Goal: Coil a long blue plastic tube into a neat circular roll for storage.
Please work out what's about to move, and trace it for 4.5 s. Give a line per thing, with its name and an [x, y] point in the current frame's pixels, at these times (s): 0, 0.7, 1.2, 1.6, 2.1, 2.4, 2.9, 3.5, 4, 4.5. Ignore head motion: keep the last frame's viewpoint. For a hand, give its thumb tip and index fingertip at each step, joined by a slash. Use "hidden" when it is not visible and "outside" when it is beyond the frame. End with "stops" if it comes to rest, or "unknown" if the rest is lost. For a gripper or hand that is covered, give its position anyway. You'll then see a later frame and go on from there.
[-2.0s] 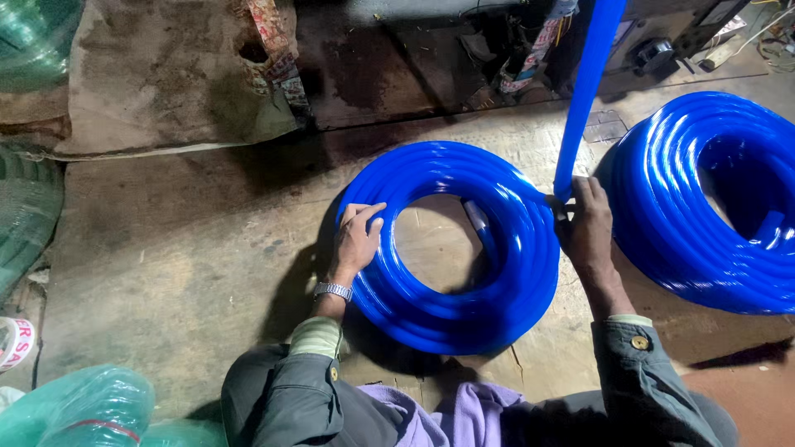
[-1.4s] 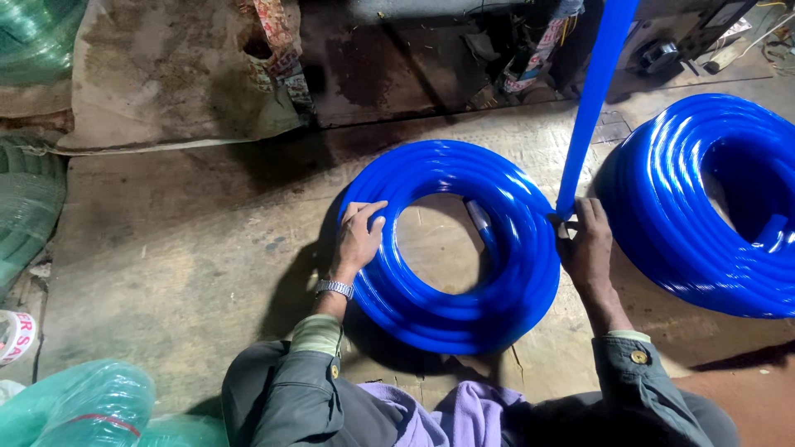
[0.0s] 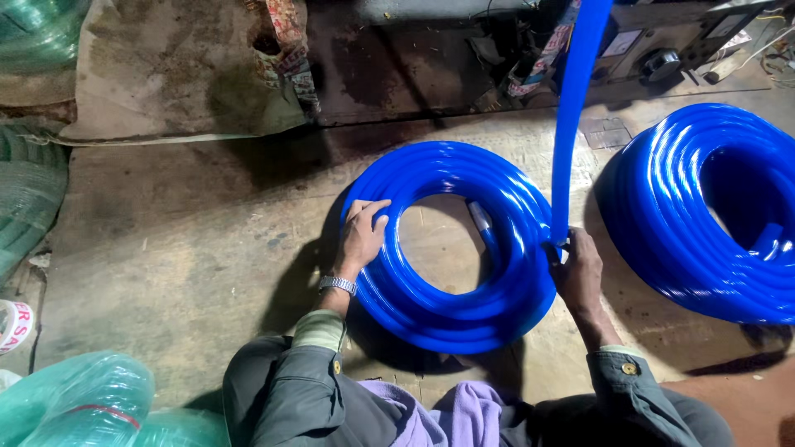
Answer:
left hand: [384, 217]/[389, 200] [384, 219]/[389, 201] [383, 218]/[388, 201] [423, 206]/[419, 186] [505, 259]/[500, 209] [503, 276]/[516, 259] [484, 295]/[503, 295] [466, 301]/[484, 310] [460, 288]/[470, 279] [434, 268]/[436, 256]
right hand: [541, 245]/[561, 236] [532, 265]/[540, 247] [528, 280]/[540, 269] [520, 286]/[514, 263] [526, 295]/[511, 272] [546, 274]/[533, 261] [532, 268]/[553, 259] [524, 275]/[544, 257] [522, 281]/[541, 258] [515, 296]/[542, 264]

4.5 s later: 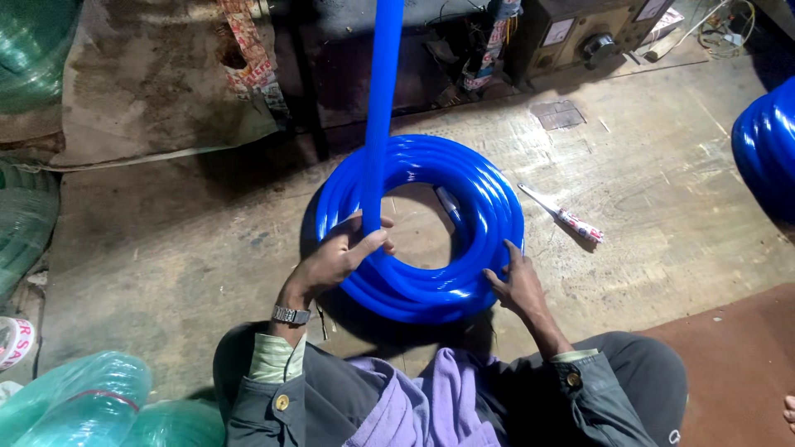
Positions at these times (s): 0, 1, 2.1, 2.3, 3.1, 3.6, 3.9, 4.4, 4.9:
left hand: [389, 236]/[395, 229] [366, 233]/[368, 231] [356, 228]/[350, 220] [351, 229]/[342, 226] [351, 228]/[330, 215] [352, 231]/[332, 212] [349, 222]/[330, 199] [350, 221]/[340, 196] [348, 220]/[347, 198]
right hand: [484, 270]/[506, 240] [457, 300]/[457, 285] [431, 312]/[423, 305] [431, 309]/[422, 303] [428, 312]/[415, 300] [426, 310]/[411, 299] [424, 309]/[412, 298] [421, 310]/[406, 297] [405, 197]/[398, 187]

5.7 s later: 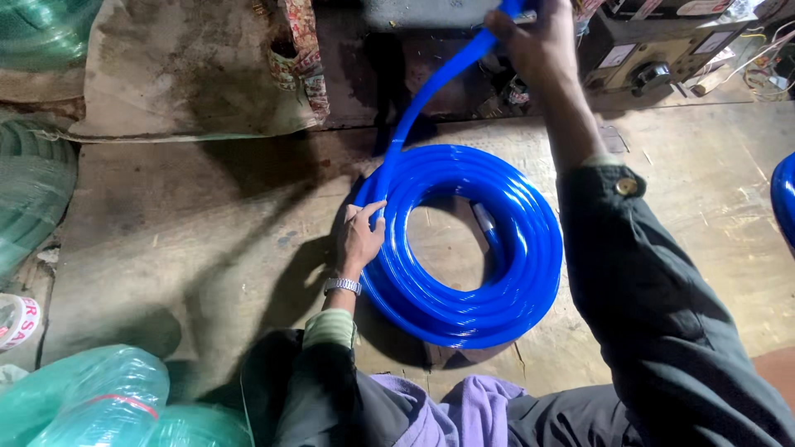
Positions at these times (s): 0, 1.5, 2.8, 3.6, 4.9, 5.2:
right hand: [486, 17]/outside [564, 122]/[575, 112] [590, 125]/[609, 118] [593, 147]/[613, 141] [563, 197]/[580, 189] [556, 203]/[573, 196]

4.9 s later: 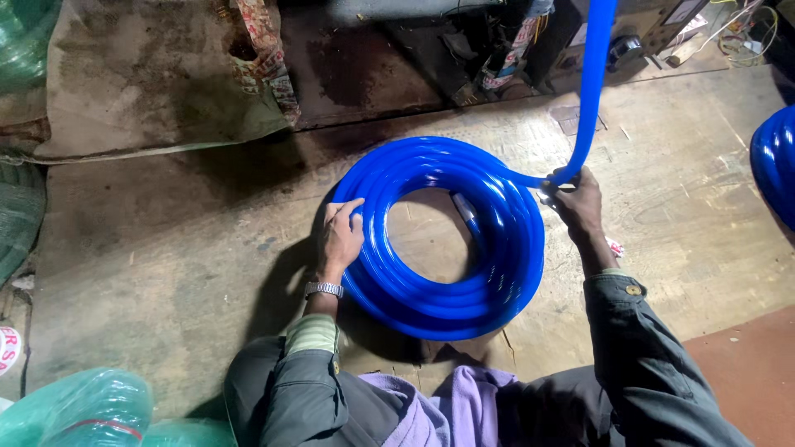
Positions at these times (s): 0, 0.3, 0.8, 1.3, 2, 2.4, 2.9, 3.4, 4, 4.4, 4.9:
long blue plastic tube coil: [437, 237] [438, 239] [438, 240] [441, 241] [444, 246] [445, 245] [445, 244] [449, 246] [472, 258] [470, 258] [465, 255]
left hand: [357, 218]/[363, 201] [345, 217]/[355, 200] [364, 227]/[357, 206] [372, 253]/[358, 215] [382, 280]/[359, 233] [396, 284]/[360, 238] [393, 275]/[365, 237] [521, 191]/[484, 148] [591, 285]/[573, 247] [545, 312]/[542, 274] [457, 291]/[471, 285]
right hand: [540, 183]/[556, 173] [533, 189]/[550, 181] [552, 184]/[567, 173] [572, 218]/[579, 208] [543, 255]/[561, 244] [536, 263]/[550, 249] [532, 277]/[539, 262] [532, 292]/[523, 271] [539, 260]/[542, 250] [531, 258]/[548, 253] [546, 253]/[554, 253]

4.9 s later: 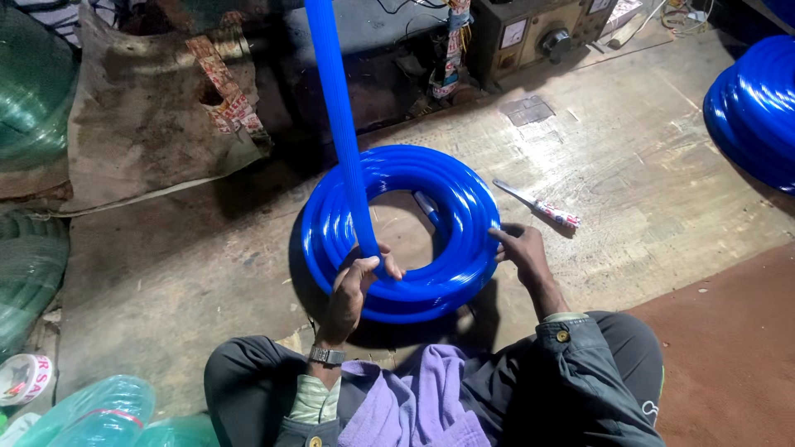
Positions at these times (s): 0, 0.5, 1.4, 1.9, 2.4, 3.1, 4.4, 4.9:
left hand: [375, 256]/[389, 251] [369, 264]/[382, 257] [371, 269]/[383, 260] [377, 269]/[387, 276] [379, 268]/[388, 287] [362, 276]/[359, 274] [342, 271]/[328, 263] [322, 257]/[296, 260]
right hand: [484, 226]/[499, 227] [484, 228]/[495, 228] [480, 245]/[491, 227] [474, 249]/[486, 227] [476, 261]/[494, 229] [473, 260]/[497, 231] [462, 295]/[455, 287] [441, 310]/[437, 302]

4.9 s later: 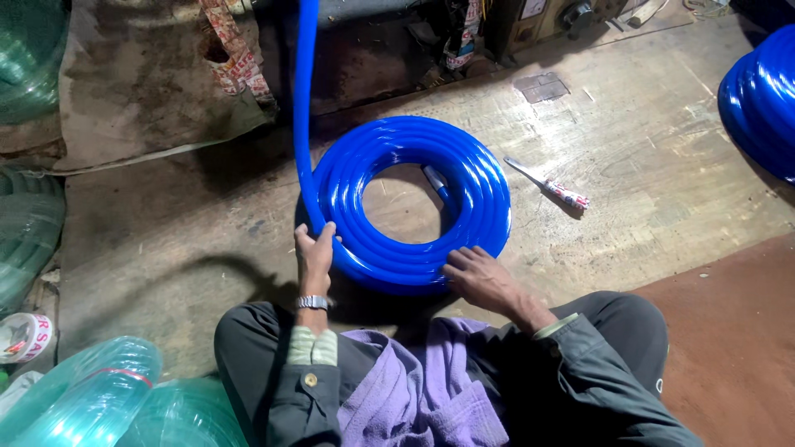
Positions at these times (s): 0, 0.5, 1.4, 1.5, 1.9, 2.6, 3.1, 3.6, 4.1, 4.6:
left hand: [331, 225]/[303, 229] [332, 211]/[310, 205] [325, 203]/[310, 191] [325, 205]/[311, 191] [327, 199]/[313, 189] [329, 201]/[324, 180] [323, 192]/[327, 178] [322, 194]/[325, 176] [320, 195]/[325, 176] [321, 189]/[325, 171]
right hand: [450, 284]/[447, 276] [445, 281]/[444, 279] [411, 289]/[407, 286] [410, 290]/[405, 288] [410, 287]/[403, 283] [388, 270]/[383, 260] [348, 30]/[355, 8] [377, 14]/[379, 14] [433, 18]/[440, 10] [470, 39]/[479, 27]

